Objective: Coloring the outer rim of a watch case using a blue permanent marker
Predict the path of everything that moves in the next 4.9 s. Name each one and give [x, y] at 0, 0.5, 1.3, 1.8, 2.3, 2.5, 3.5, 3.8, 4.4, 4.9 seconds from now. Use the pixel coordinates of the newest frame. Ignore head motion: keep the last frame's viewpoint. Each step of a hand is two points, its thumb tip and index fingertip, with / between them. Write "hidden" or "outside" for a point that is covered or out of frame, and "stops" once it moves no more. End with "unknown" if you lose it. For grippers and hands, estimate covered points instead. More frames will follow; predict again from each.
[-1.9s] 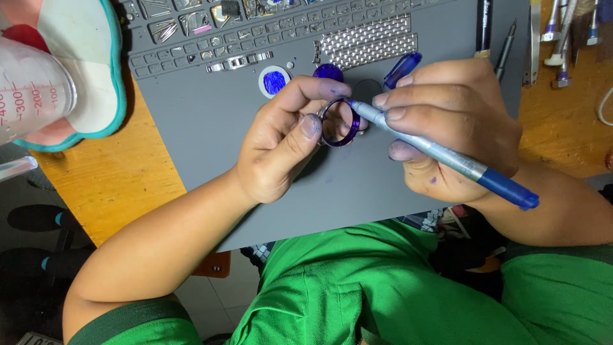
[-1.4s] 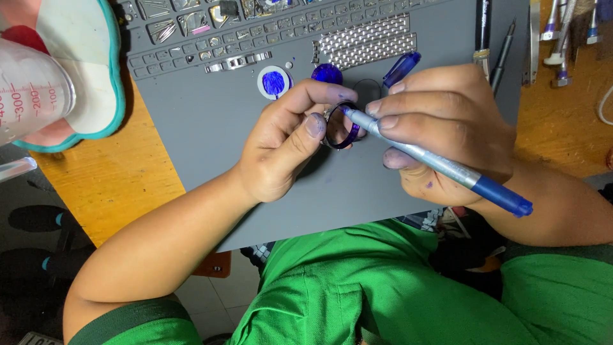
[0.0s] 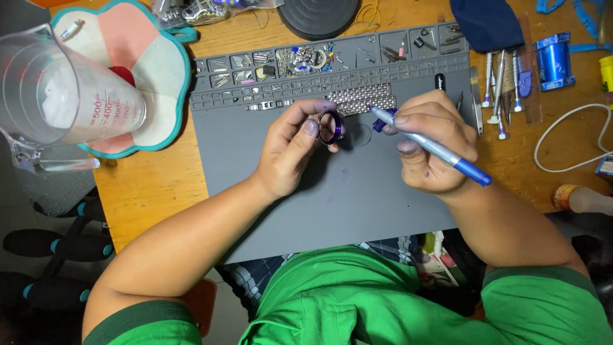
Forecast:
blue-inked metal watch case: [329, 127] [331, 130] [336, 136] [336, 135] [341, 122] [340, 113] [350, 131] stops
blue and silver permanent marker: [431, 146] [445, 138] hidden hidden [533, 93] [461, 94] [426, 134] [424, 142] stops
left hand: [313, 127]/[333, 108] [315, 128]/[334, 110] [323, 136]/[337, 113] [323, 136]/[336, 112] [329, 133]/[339, 104] [323, 124]/[335, 89] [335, 142]/[354, 110] [335, 145]/[354, 114] [340, 152]/[356, 118] [343, 151]/[356, 116]
right hand: [404, 139]/[400, 122] [421, 130]/[418, 113] [576, 6]/outside unknown

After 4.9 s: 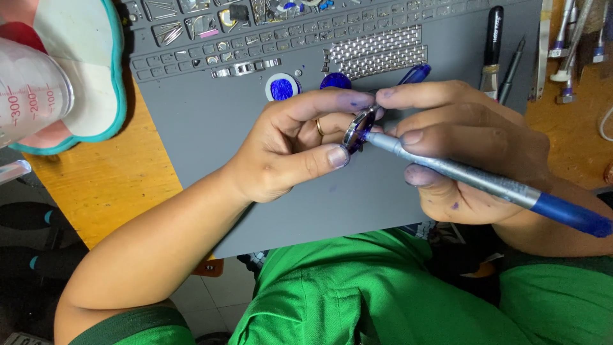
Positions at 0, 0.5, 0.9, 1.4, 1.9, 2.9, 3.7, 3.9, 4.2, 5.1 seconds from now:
blue-inked metal watch case: [358, 130] [351, 114] [355, 124] stops
blue and silver permanent marker: [484, 181] [495, 163] [496, 157] [489, 167] [487, 167] [499, 175] [499, 172] [500, 172] [505, 168] [498, 181]
left hand: [345, 157]/[365, 102] [344, 144]/[347, 86] [359, 159]/[358, 94] [361, 159]/[360, 96] [361, 158]/[363, 99] [365, 161]/[364, 97] [365, 162]/[363, 94] [360, 154]/[362, 94] stops
right hand: [421, 168]/[410, 150] [437, 157]/[436, 127] [437, 152]/[438, 122] [423, 156]/[420, 135] [418, 155]/[415, 134] [423, 166]/[412, 141] [422, 160]/[414, 138] [419, 160]/[412, 137] [436, 156]/[429, 135] [418, 170]/[408, 149]

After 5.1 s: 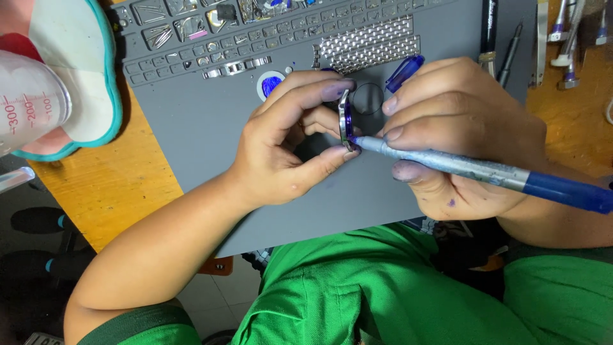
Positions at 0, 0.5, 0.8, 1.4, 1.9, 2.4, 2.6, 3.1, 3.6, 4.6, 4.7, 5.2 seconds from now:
blue and silver permanent marker: [481, 171] [480, 173] [482, 179] [475, 174] [468, 164] [500, 158] [506, 159] [466, 160] [463, 160] [464, 161] [463, 169] [462, 169]
left hand: [350, 152]/[342, 88] [348, 157]/[342, 92] [348, 162]/[342, 97] [342, 161]/[343, 91] [336, 151]/[340, 92] [331, 162]/[339, 87] stops
right hand: [400, 162]/[391, 141] [399, 169]/[395, 141] [402, 178]/[400, 143] [400, 172]/[393, 138] [392, 158]/[390, 125] [420, 146]/[415, 118] [429, 146]/[423, 123] [393, 149]/[388, 125] [388, 149]/[384, 126] [391, 148]/[386, 129] [389, 153]/[385, 133] [387, 160]/[383, 137]

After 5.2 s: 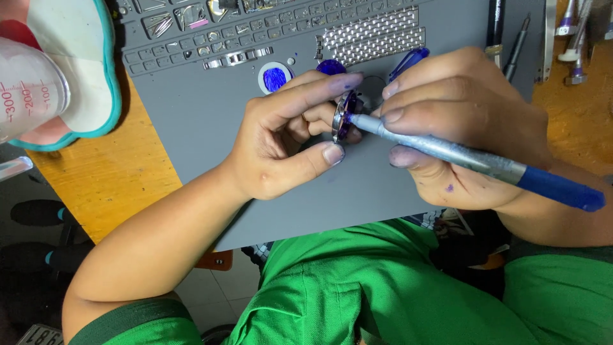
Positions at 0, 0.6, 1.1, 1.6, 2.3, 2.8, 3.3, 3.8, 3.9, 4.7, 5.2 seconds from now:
blue and silver permanent marker: [472, 158] [482, 159] [479, 167] [482, 172] [484, 174] [482, 174] [474, 185] stops
left hand: [338, 151]/[351, 79] [344, 152]/[350, 75] [346, 149]/[349, 75] [343, 148]/[352, 76] [338, 153]/[359, 88] [342, 153]/[358, 87] [340, 147]/[353, 84] [340, 148]/[353, 83] [341, 146]/[351, 82] [341, 142]/[345, 81] [339, 138]/[342, 83]
right hand: [393, 149]/[390, 126] [403, 143]/[398, 125] [405, 154]/[394, 137] [398, 162]/[392, 144] [407, 162]/[402, 146] [402, 159]/[400, 146] [401, 165]/[396, 146] [395, 165]/[394, 146] [393, 168]/[393, 146] [392, 161]/[391, 146] [391, 161]/[389, 147]

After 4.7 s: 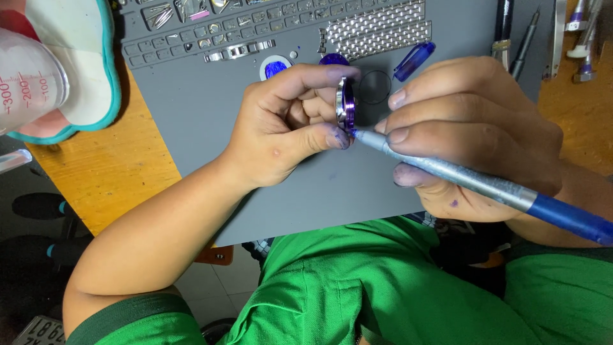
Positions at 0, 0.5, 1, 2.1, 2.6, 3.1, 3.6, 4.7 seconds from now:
blue-inked metal watch case: [346, 105] [344, 102] [344, 102] [342, 100] stops
blue and silver permanent marker: [482, 183] [483, 184] [480, 182] [475, 182] [476, 180] [481, 166] [484, 160] [490, 137]
left hand: [345, 138]/[350, 75] [342, 134]/[346, 77] [335, 129]/[347, 77] [328, 120]/[350, 78] [320, 114]/[350, 71] [315, 110]/[355, 68] stops
right hand: [397, 158]/[396, 142] [396, 158]/[395, 144] [398, 163]/[398, 143] [396, 162]/[397, 140] [400, 153]/[395, 136] [401, 149]/[396, 131] [401, 144]/[396, 129] [404, 125]/[399, 111]

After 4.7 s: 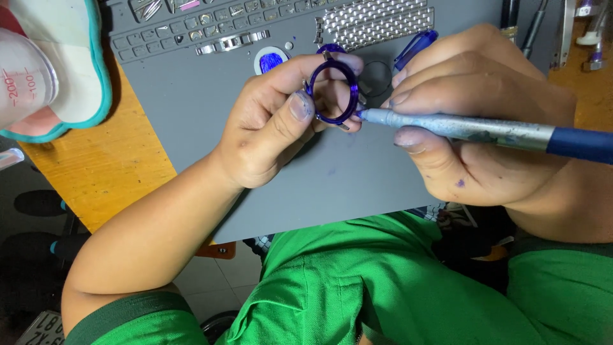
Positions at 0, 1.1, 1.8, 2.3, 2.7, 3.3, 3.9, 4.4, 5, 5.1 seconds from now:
blue and silver permanent marker: [493, 132] [488, 144] [496, 143] [498, 131] [488, 137] [484, 141] [488, 139] [488, 141] [503, 140] [507, 138]
left hand: [303, 106]/[356, 67] [303, 114]/[357, 71] [299, 111]/[359, 69] [289, 83]/[352, 75] [295, 87]/[357, 77] [295, 88]/[355, 78] [295, 90]/[356, 81] stops
right hand: [401, 120]/[396, 105] [406, 141]/[396, 129] [410, 131]/[403, 112] [414, 126]/[411, 101] [408, 135]/[393, 114] [406, 132]/[396, 119] [406, 125]/[397, 107] [404, 130]/[399, 113] [421, 127]/[415, 112] [430, 127]/[421, 108]

